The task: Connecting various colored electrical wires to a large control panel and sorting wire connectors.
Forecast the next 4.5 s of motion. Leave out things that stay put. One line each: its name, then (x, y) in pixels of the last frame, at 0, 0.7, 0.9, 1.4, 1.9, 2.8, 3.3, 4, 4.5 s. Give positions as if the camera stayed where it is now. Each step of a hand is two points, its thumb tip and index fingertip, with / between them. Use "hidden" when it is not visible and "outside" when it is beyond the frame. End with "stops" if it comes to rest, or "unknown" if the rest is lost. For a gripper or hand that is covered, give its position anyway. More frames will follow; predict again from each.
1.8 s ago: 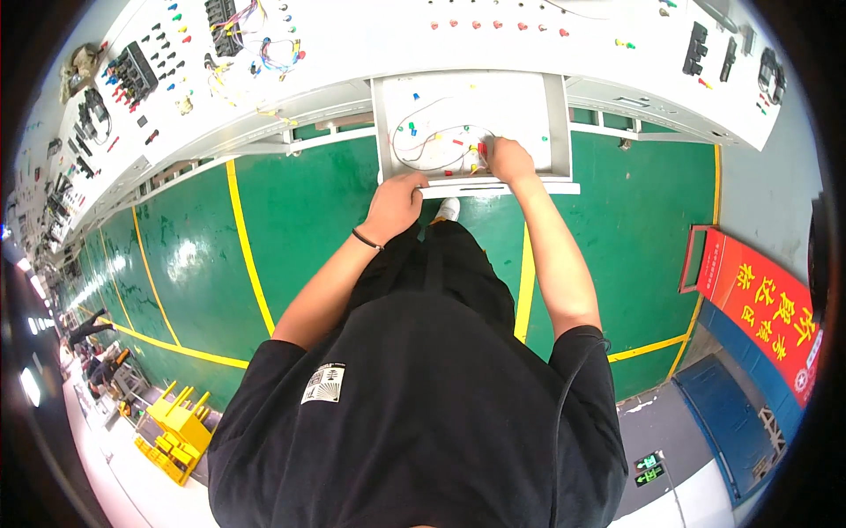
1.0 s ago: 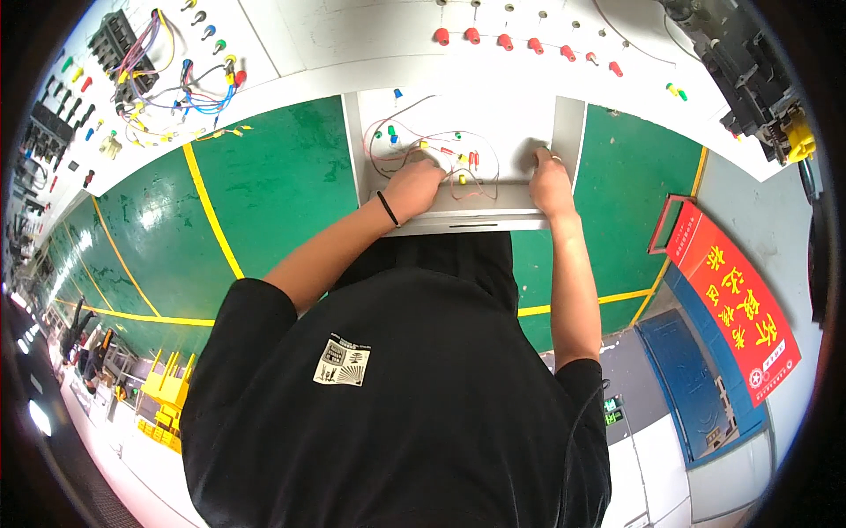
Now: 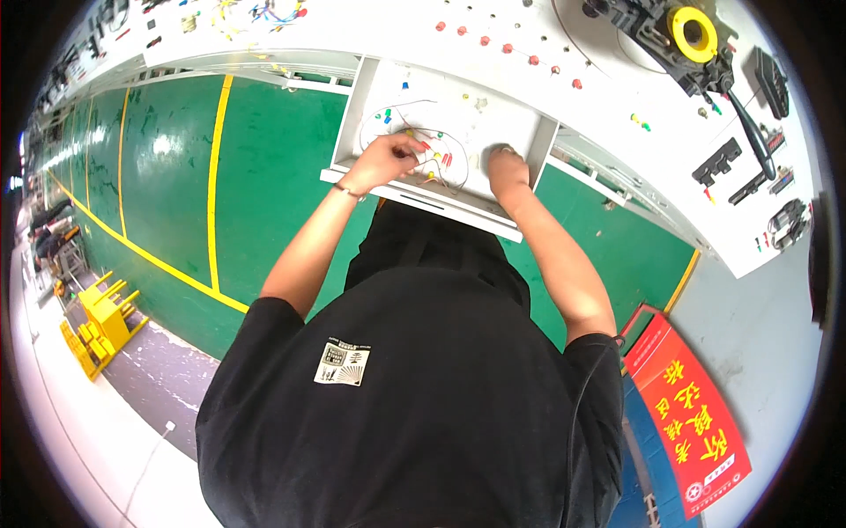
handful of colored connector caps: hidden (394, 206) (386, 203) (364, 194) (344, 186) hidden hidden hidden hidden
left hand: (411, 163)/(422, 155) (391, 182)/(411, 196) (382, 176)/(377, 199) (348, 167)/(341, 185) (353, 159)/(354, 177) (344, 175)/(334, 199) (322, 198)/(306, 222) unknown
right hand: (502, 168)/(500, 160) (417, 197)/(424, 190) (404, 174)/(404, 171) (453, 134)/(463, 127) (482, 96)/(488, 98) (348, 182)/(349, 170) (557, 120)/(581, 108) (504, 78)/(531, 79) (449, 89)/(448, 78)

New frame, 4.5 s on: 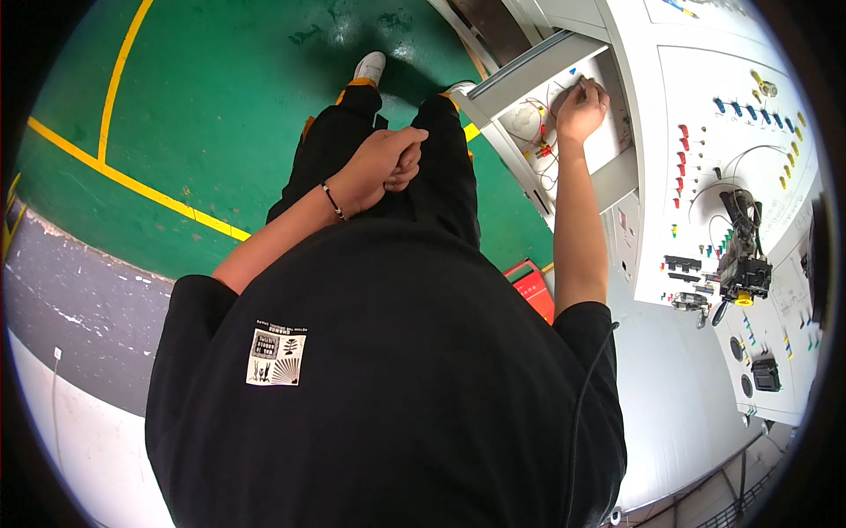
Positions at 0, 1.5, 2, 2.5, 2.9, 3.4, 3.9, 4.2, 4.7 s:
blue connector cap: (572, 71) (572, 71) (572, 71) (587, 100) hidden hidden hidden (557, 201) hidden
right hand: (576, 86)/(582, 77) (614, 105)/(611, 98) (580, 67)/(582, 77) (595, 89)/(586, 90) (567, 97)/(562, 101) (516, 77)/(537, 76) (579, 91)/(577, 87) (533, 182)/(536, 177) (491, 228)/(502, 209)

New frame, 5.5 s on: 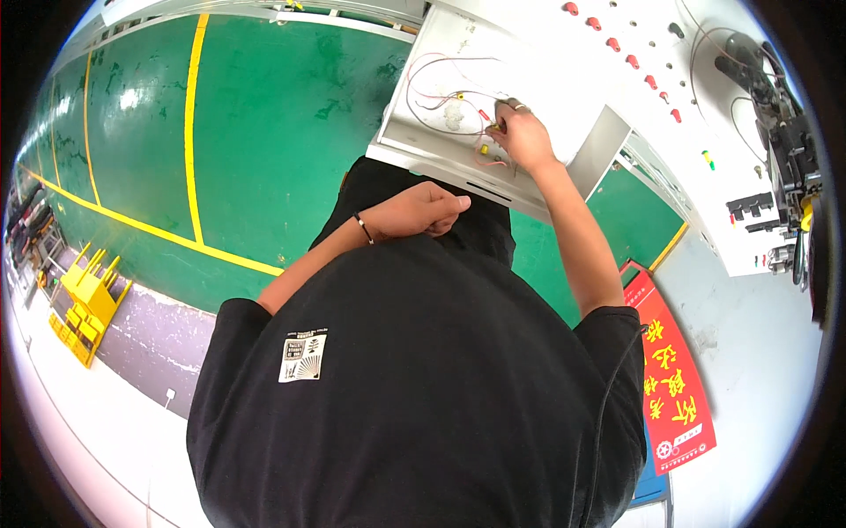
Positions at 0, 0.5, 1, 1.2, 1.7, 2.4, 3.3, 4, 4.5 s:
handful of colored connector caps: hidden hidden hidden hidden hidden hidden (281, 169) (189, 48) (188, 4)
yellow connector cap: (484, 149) (484, 149) (495, 151) (501, 152) (518, 156) hidden (313, 167) hidden hidden
left hand: (471, 199)/(432, 221) (439, 154)/(428, 177) (451, 95)/(446, 82) (451, 93)/(446, 86) (461, 133)/(453, 153) (382, 186)/(391, 192) (295, 154)/(292, 168) (202, 24)/(201, 31) outside
right hand: (495, 129)/(501, 119) (491, 147)/(499, 146) (479, 141)/(486, 140) (484, 146)/(494, 141) (500, 145)/(496, 147) (356, 227)/(365, 220) (333, 155)/(350, 147) outside unknown

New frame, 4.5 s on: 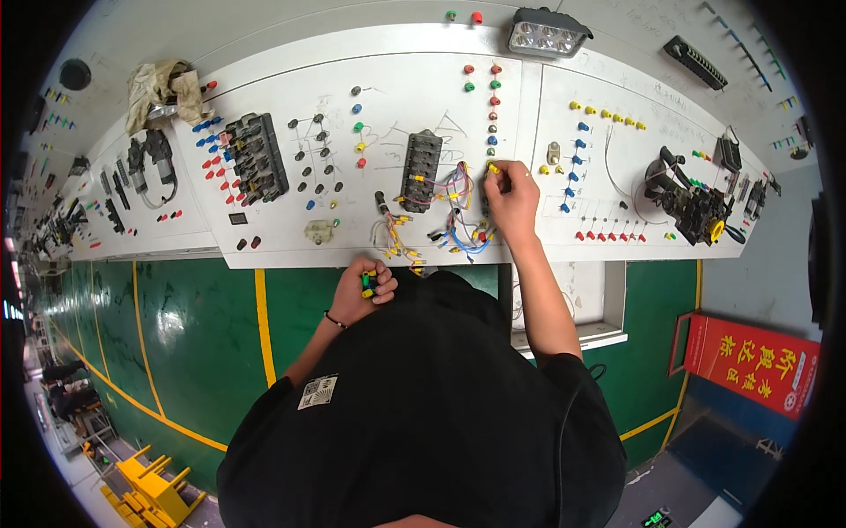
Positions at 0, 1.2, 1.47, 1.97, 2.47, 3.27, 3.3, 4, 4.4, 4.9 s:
handful of colored connector caps: (368, 282) (360, 266) (360, 267) (356, 264) (358, 264) (365, 259) (365, 257) (367, 255) (369, 254) (375, 261)
left hand: (372, 263)/(374, 272) (370, 246)/(370, 257) (369, 248)/(369, 259) (366, 246)/(366, 256) (367, 245)/(368, 255) (375, 237)/(382, 248) (375, 236)/(382, 248) (380, 234)/(383, 247) (380, 233)/(384, 244) (384, 240)/(388, 251)
right hand: (491, 174)/(497, 170) (488, 166)/(502, 183) (490, 164)/(502, 183) (490, 171)/(504, 187) (491, 164)/(502, 186) (494, 166)/(507, 179) (495, 163)/(507, 177) (488, 167)/(504, 173) (490, 169)/(506, 180) (489, 174)/(498, 171)

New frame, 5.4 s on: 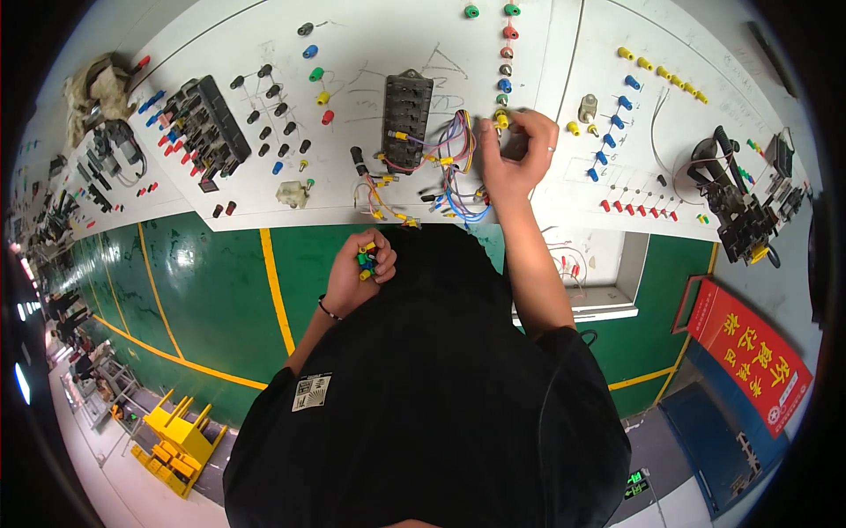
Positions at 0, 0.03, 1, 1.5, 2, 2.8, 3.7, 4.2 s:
handful of colored connector caps: (366, 261) (368, 262) (391, 351) (401, 325) (414, 295) (412, 264) (413, 281) (389, 312)
yellow connector cap: (501, 121) (502, 121) (509, 103) (514, 97) (500, 105) (497, 111) (505, 95) (519, 91)
left hand: (371, 234)/(375, 247) (372, 237)/(376, 249) (386, 329)/(391, 338) (400, 302)/(402, 319) (411, 267)/(416, 290) (402, 235)/(413, 255) (402, 257)/(412, 278) (381, 295)/(390, 313)
right hand: (495, 122)/(506, 115) (495, 122)/(506, 115) (501, 106)/(507, 97) (521, 113)/(513, 88) (510, 120)/(497, 99) (512, 126)/(506, 119) (505, 106)/(501, 89) (517, 96)/(516, 81)

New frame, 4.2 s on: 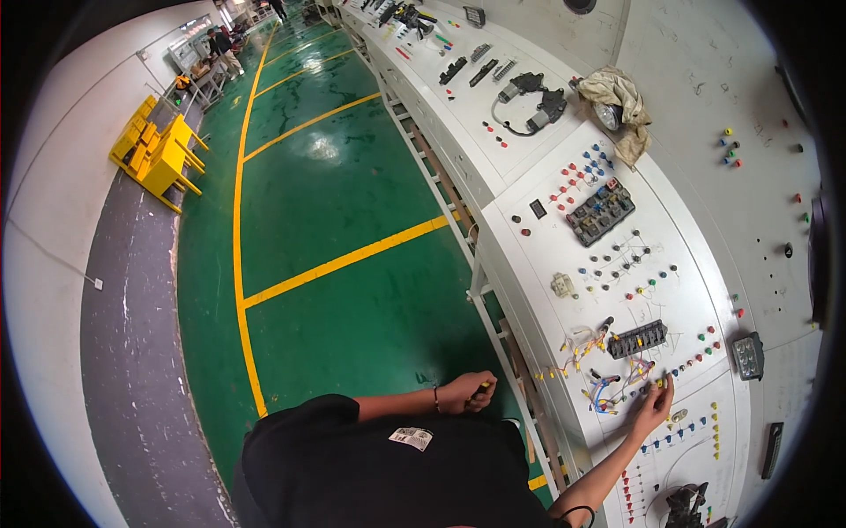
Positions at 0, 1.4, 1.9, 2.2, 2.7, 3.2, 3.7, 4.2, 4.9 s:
handful of colored connector caps: (482, 388) (580, 411) (596, 394) (609, 387) (611, 386) (608, 391) (604, 395) (591, 410) (555, 409)
left hand: (495, 376)/(484, 389) (597, 402)/(586, 413) (614, 388)/(604, 397) (625, 379)/(619, 392) (627, 374)/(627, 390) (623, 381)/(622, 397) (618, 384)/(618, 400) (605, 396)/(605, 413) (572, 396)/(570, 407)

